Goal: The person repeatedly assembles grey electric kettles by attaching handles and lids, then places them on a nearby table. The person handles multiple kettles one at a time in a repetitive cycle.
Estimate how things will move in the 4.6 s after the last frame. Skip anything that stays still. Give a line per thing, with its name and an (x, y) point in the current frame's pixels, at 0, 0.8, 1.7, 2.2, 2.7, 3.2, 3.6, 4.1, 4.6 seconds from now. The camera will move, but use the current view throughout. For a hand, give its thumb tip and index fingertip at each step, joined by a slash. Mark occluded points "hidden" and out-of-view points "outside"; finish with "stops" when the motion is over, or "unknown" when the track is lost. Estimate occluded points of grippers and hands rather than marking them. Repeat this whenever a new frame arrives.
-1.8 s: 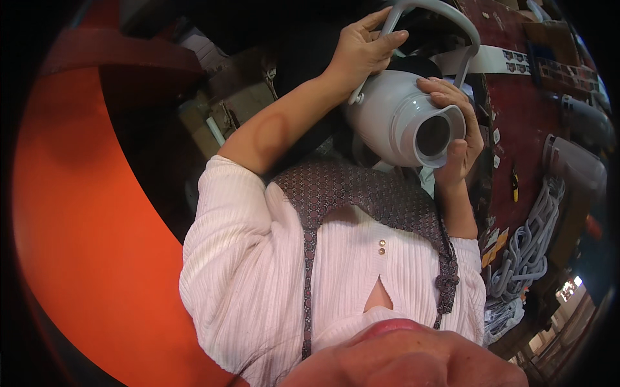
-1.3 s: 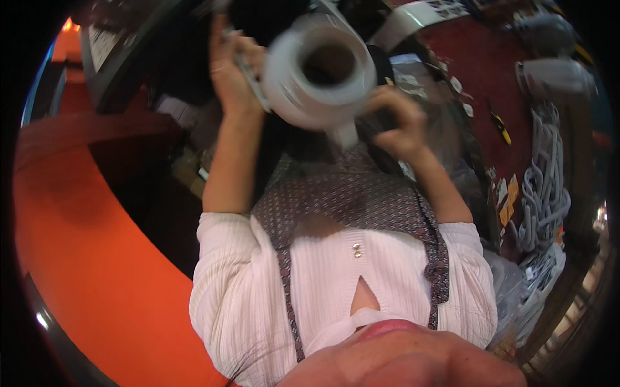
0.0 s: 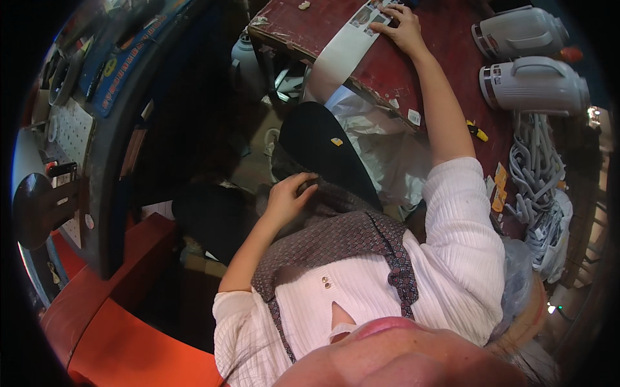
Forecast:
grey kettle body: hidden hidden (205, 278) (259, 174) (252, 160) (252, 157) (251, 158) (251, 173) (293, 210)
printed label sticker: hidden hidden hidden hidden (237, 100) (223, 118) (222, 121) (227, 136) hidden
left hand: (315, 187)/(315, 175) (215, 285)/(202, 287) (265, 307)/(248, 305) (238, 178)/(227, 163) (212, 93)/(208, 100) (202, 111)/(203, 118) (201, 120)/(203, 127) (207, 138)/(202, 143) (273, 362)/(243, 320)
right hand: (371, 26)/(382, 7) (388, 43)/(390, 30) (279, 106)/(262, 85) (234, 70)/(228, 46) (257, 80)/(251, 80) (245, 103)/(241, 99) (241, 104)/(238, 100) (250, 103)/(268, 63) (354, 89)/(339, 101)

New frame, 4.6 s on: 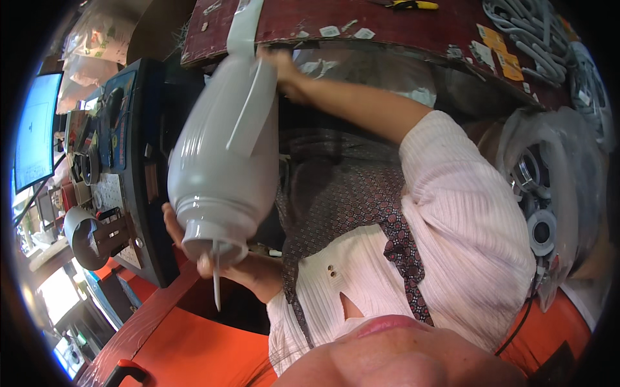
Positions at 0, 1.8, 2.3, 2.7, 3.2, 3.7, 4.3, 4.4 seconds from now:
grey kettle body: (225, 155) (288, 192) (226, 157) (67, 114) (261, 182) (283, 207) (285, 214) (290, 216)
yellow-handled cutters: (412, 5) (345, 150) (394, 50) (416, 4) stops
left hand: (215, 274)/(178, 227) (329, 185)/(304, 141) (209, 150)/(191, 160) (100, 167)/(88, 169) (263, 194)/(242, 204) (324, 210)/(208, 171) (324, 199)/(208, 199) (324, 197)/(212, 200)
right hand: (260, 54)/(263, 69) (372, 150)/(374, 145) (381, 106)/(375, 101) (381, 75)/(379, 71) (363, 90)/(365, 88) (312, 143)/(291, 132) (322, 189)/(311, 190) (326, 201)/(311, 202)

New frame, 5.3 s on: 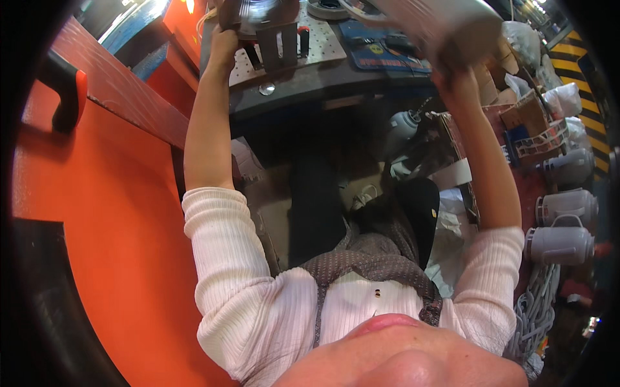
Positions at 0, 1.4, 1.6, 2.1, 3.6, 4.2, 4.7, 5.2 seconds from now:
grey kettle body: (257, 12) (387, 213) (382, 191) (342, 194) (423, 204) (390, 214) (394, 207) (413, 228)
grey kettle body: (446, 27) (301, 15) stops
grey U-shaped carry handle: hidden hidden hidden hidden hidden hidden (515, 288) (434, 212)
round grey and chrome kettle base: hidden hidden hidden (441, 240) (450, 205) (463, 274) (417, 249) hidden
left hand: (225, 21)/(221, 12) (345, 118)/(362, 114) (394, 110)/(397, 115) (284, 123)/(304, 119) (284, 129)/(302, 110) (338, 142)/(351, 125) (368, 175)/(355, 171) (382, 210)/(362, 201)
right hand: (446, 57)/(437, 45) (415, 271)/(415, 254) (448, 365)/(450, 365) (485, 261)/(476, 258) (467, 225)/(484, 211) (496, 277)/(502, 274) (530, 292)/(533, 291) (433, 246)/(423, 258)

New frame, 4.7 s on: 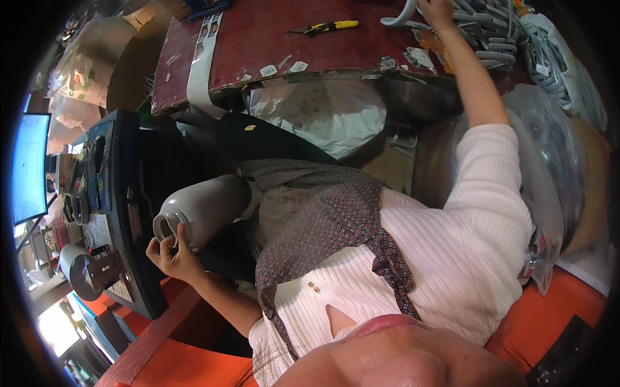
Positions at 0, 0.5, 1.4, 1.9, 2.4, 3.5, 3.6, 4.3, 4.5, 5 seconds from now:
grey kettle body: (201, 213) (193, 233) (175, 243) (169, 263) (185, 128) hidden hidden outside stops
grey kettle body: hidden hidden hidden hidden hidden (329, 287) (321, 289) (183, 170) (198, 196) (190, 198)
grey U-shaped carry handle: (402, 15) (230, 146) (160, 187) (144, 155) hidden hidden hidden hidden hidden hidden
round grey and chrome kettle base: (246, 196) hidden hidden hidden hidden hidden hidden (250, 9) stops
left hand: (179, 227)/(176, 238) (196, 235)/(187, 252) (180, 225)/(168, 227) (175, 198)/(163, 194) (191, 197)/(165, 196) (307, 287)/(304, 293) (296, 284)/(296, 290) (207, 281)/(206, 271) (160, 236)/(146, 224) (155, 182)/(161, 190)
right hand: outside (270, 152)/(285, 165) (188, 180)/(190, 183) (181, 200)/(185, 197) (235, 111)/(230, 92) (236, 17)/(230, 13) (222, 49)/(218, 47) (165, 97)/(166, 107) (152, 147)/(160, 159) (207, 60)/(204, 48)

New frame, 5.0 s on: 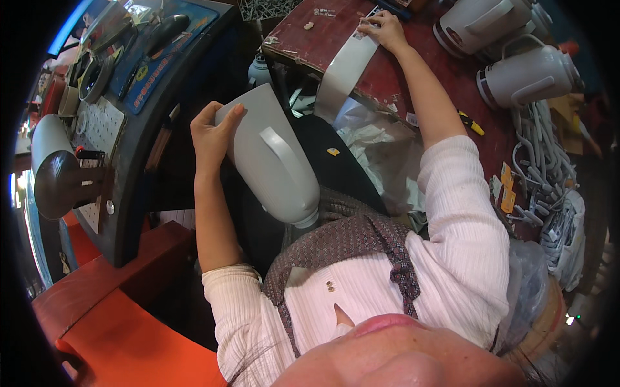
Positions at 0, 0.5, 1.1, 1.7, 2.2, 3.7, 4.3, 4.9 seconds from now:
grey kettle body: (271, 157) (259, 177) (249, 180) (250, 181) (270, 145) (305, 195) outside (284, 198)
yellow-handled cutters: (471, 123) (471, 123) (471, 123) (471, 123) (471, 123) (386, 199) hidden hidden
printed label sticker: (362, 29) (341, 60) (218, 141) (220, 142) hidden hidden hidden hidden
left hand: (242, 107)/(234, 118) (222, 143)/(217, 152) (182, 152)/(206, 140) (212, 155)/(209, 145) (211, 276)/(202, 231) (354, 217)/(376, 187) (192, 48)/(180, 51) (270, 217)/(256, 225)
right hand: (360, 29)/(364, 15) (323, 63)/(325, 54) (229, 131)/(228, 124) (230, 119)/(233, 97) (327, 73)/(320, 80) (392, 195)/(402, 195) (463, 112)/(465, 108) (370, 150)/(370, 147)

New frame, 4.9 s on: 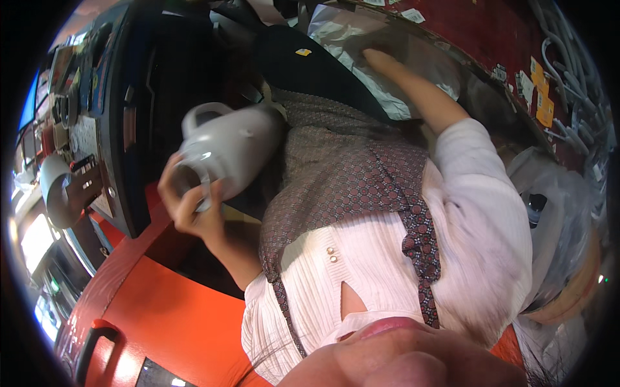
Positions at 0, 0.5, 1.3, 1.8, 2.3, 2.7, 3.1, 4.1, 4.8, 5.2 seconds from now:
grey kettle body: (58, 191) (58, 191) (58, 191) (58, 191) (64, 196) (69, 199) (98, 269) (185, 186) (276, 81) (279, 96)
grey kettle body: (228, 150) (268, 111) (299, 97) (307, 89) (226, 107) hidden (71, 133) (54, 168) stops
left hand: (216, 177)/(205, 189) (278, 170)/(253, 166) (313, 162)/(185, 139) (307, 143)/(208, 118) (141, 205)/(146, 201) (72, 248)/(68, 254) (111, 265)/(104, 252) (147, 251)/(134, 230) (165, 83)/(184, 63) (178, 121)/(191, 102)
right hand: (363, 58)/(363, 55) (378, 54)/(386, 53) (307, 149)/(297, 147) (308, 167)/(261, 162) (329, 120)/(278, 130) (96, 51)/(96, 46) (50, 168)/(41, 165) (218, 127)/(175, 148) (534, 141)/(535, 140) (543, 122)/(543, 124)

